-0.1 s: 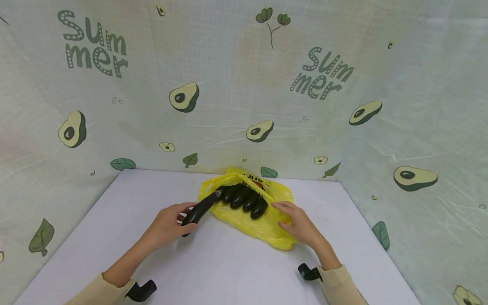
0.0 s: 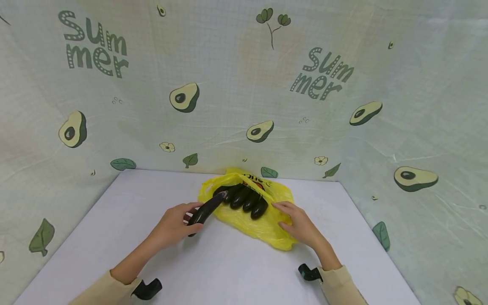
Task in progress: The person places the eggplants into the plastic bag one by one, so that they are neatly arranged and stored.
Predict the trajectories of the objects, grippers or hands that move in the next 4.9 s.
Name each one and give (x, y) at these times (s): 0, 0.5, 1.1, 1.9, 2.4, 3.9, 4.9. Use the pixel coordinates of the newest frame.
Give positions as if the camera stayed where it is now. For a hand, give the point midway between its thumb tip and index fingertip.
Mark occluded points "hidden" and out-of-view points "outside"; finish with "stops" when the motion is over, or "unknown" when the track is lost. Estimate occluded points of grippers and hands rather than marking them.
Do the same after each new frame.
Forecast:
dark purple eggplant: (205, 212) (224, 218) (239, 223) (255, 220) (259, 218) (264, 218) hidden
left hand: (202, 219) (223, 224) (239, 231) (255, 226) (260, 224) (264, 225) unknown

